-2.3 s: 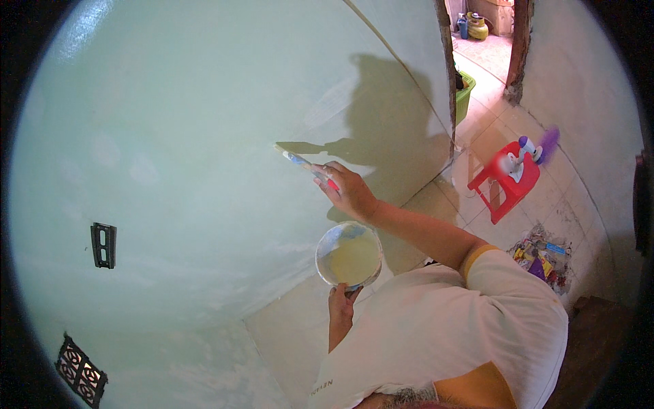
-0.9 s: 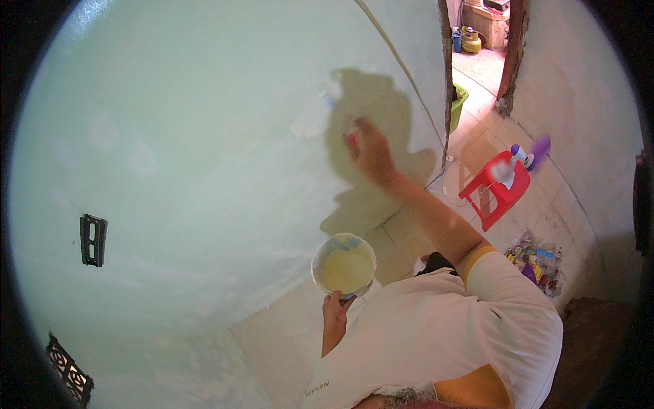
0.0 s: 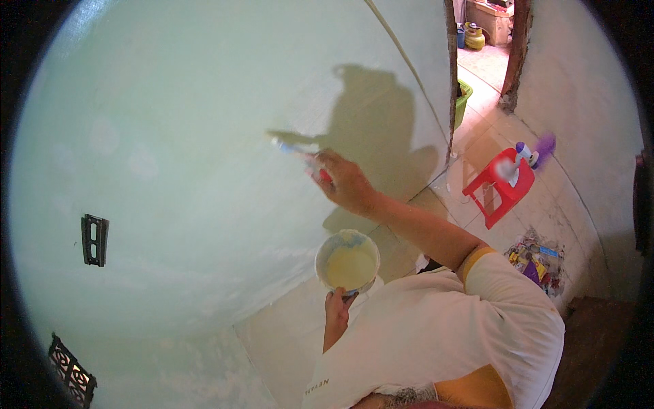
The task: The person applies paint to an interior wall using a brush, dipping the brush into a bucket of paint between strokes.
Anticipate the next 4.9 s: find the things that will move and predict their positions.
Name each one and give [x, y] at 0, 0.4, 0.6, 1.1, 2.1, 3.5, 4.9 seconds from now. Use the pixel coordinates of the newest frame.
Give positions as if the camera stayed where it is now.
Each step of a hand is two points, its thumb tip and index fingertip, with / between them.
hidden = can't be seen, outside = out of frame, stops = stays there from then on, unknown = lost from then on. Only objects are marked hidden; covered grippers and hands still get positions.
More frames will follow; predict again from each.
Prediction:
blue paintbrush with red-tipped handle: [294, 151] [363, 119] [408, 101] [363, 124] [383, 49] [363, 86] [369, 162]
right hand: [314, 172]/[312, 154] [375, 135]/[379, 129] [406, 118]/[412, 111] [380, 144]/[383, 133] [408, 61]/[400, 58] [381, 87]/[376, 88] [378, 161]/[374, 160]

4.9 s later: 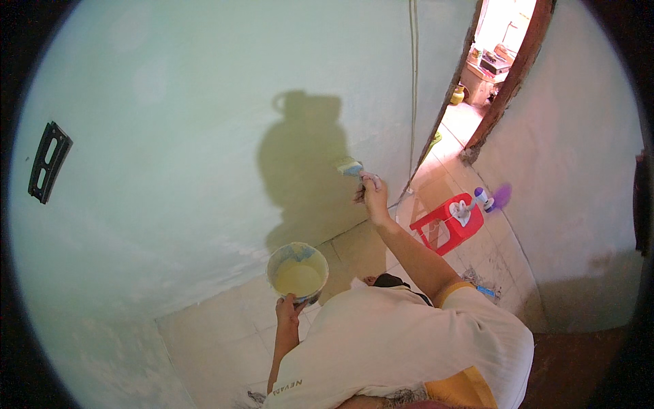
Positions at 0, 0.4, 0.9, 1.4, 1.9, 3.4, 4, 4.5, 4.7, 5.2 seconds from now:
blue paintbrush with red-tipped handle: [355, 171] [365, 57] [343, 170] [325, 115] [319, 127] [382, 162] [411, 114] [399, 169] [397, 137] [376, 159]
white and blue paint bucket: [297, 273] [295, 275] [293, 278] [289, 283] [284, 288] [298, 275] [301, 276] [304, 274] [304, 281] [308, 276]
left hand: [293, 295]/[291, 293] [292, 297]/[290, 295] [290, 299]/[288, 298] [287, 303]/[286, 301] [282, 307]/[280, 306] [293, 297]/[293, 295] [297, 299]/[297, 297] [301, 299]/[299, 297] stops
right hand: [364, 172]/[359, 170] [385, 86]/[372, 80] [352, 172]/[346, 172] [340, 136]/[334, 132] [328, 135]/[321, 134] [389, 175]/[384, 181] [423, 133]/[417, 142] [402, 172]/[401, 179] [406, 145]/[405, 151] [387, 169]/[385, 174]

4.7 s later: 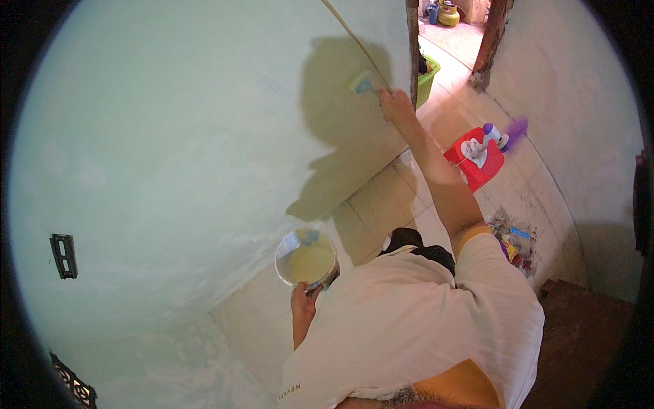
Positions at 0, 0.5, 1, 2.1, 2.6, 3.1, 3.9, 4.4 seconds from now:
blue paintbrush with red-tipped handle: [367, 87] [344, 122] [362, 149] [318, 131] [332, 159] [266, 124] [345, 120] [370, 127]
right hand: [380, 94]/[382, 100] [358, 130]/[361, 134] [365, 151]/[366, 161] [329, 141]/[332, 150] [338, 167]/[340, 173] [287, 147]/[288, 153] [355, 125]/[355, 138] [380, 133]/[376, 140]

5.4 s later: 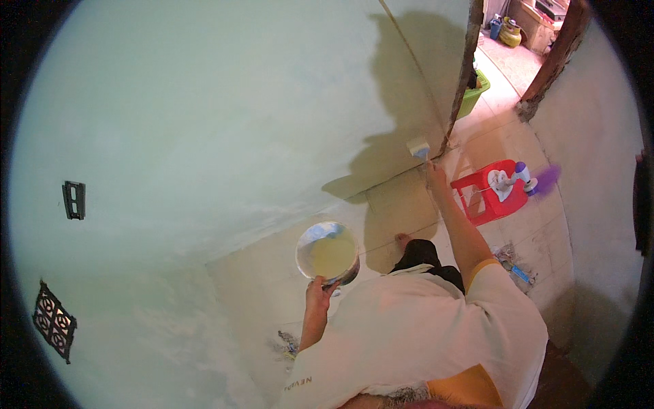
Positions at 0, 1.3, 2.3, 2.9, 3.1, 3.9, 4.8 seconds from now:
blue paintbrush with red-tipped handle: [422, 154] [430, 216] [368, 235] [290, 241] [285, 234] [294, 217] [308, 147]
white and blue paint bucket: [328, 254] [341, 290] [338, 257] [291, 241] [285, 239] [291, 224] [277, 245]
left hand: [322, 277]/[324, 275] [342, 303]/[345, 300] [327, 279]/[329, 276] [281, 266]/[286, 259] [275, 263]/[281, 257] [282, 252]/[287, 249] [269, 266]/[274, 262]
right hand: [428, 160]/[427, 169] [440, 221]/[437, 222] [384, 234]/[381, 232] [292, 242]/[304, 237] [281, 233]/[297, 229] [299, 212]/[309, 212] [312, 156]/[319, 151]

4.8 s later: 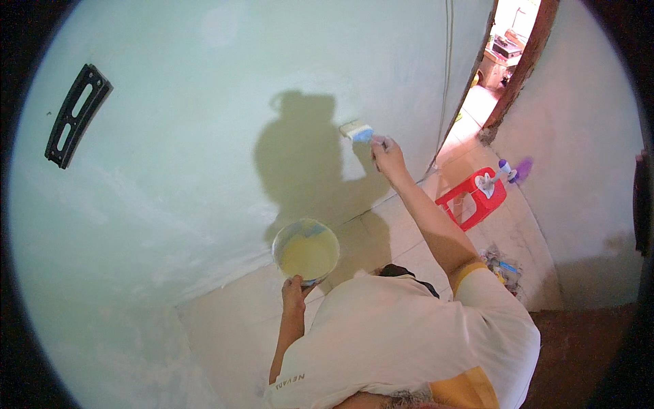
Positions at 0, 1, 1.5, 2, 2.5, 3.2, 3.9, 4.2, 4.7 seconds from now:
blue paintbrush with red-tipped handle: [365, 136] [362, 131] [354, 115] [361, 113] [361, 147] [358, 35] [362, 167] [358, 103] [357, 163]
white and blue paint bucket: [306, 253] [294, 265] [296, 265] [294, 267] [296, 265] [297, 269] [293, 271] [296, 272] [300, 262]
left hand: [299, 277]/[300, 274] [288, 290]/[289, 287] [292, 287]/[293, 284] [290, 288]/[291, 284] [290, 288]/[292, 286] [293, 291]/[295, 289] [288, 292]/[291, 290] [293, 293]/[296, 292] [297, 281]/[300, 279]
right hand: [372, 141]/[372, 141] [364, 133]/[367, 136] [364, 129]/[367, 128] [370, 112]/[371, 120] [365, 158]/[364, 164] [369, 58]/[357, 71] [364, 169]/[363, 181] [365, 112]/[359, 125] [364, 167]/[361, 177]

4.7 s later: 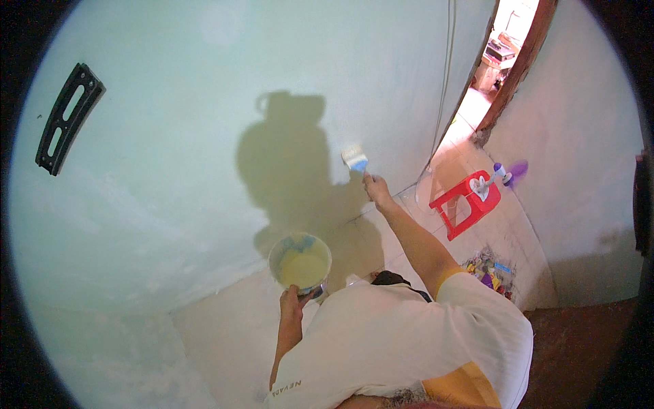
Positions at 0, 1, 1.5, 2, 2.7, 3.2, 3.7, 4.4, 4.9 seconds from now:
blue paintbrush with red-tipped handle: [360, 166] [311, 199] [279, 246] [272, 249] [267, 260] [269, 255] [263, 254] [272, 250] [273, 244]
white and blue paint bucket: [300, 265] [297, 256] [281, 259] [276, 255] [273, 265] [271, 262] [272, 261] [276, 260] [279, 256]
right hand: [367, 170]/[364, 179] [332, 200]/[338, 198] [282, 240]/[291, 233] [267, 249]/[271, 239] [261, 256]/[263, 248] [264, 253]/[266, 244] [259, 247]/[262, 242] [269, 245]/[272, 240] [272, 233]/[279, 230]

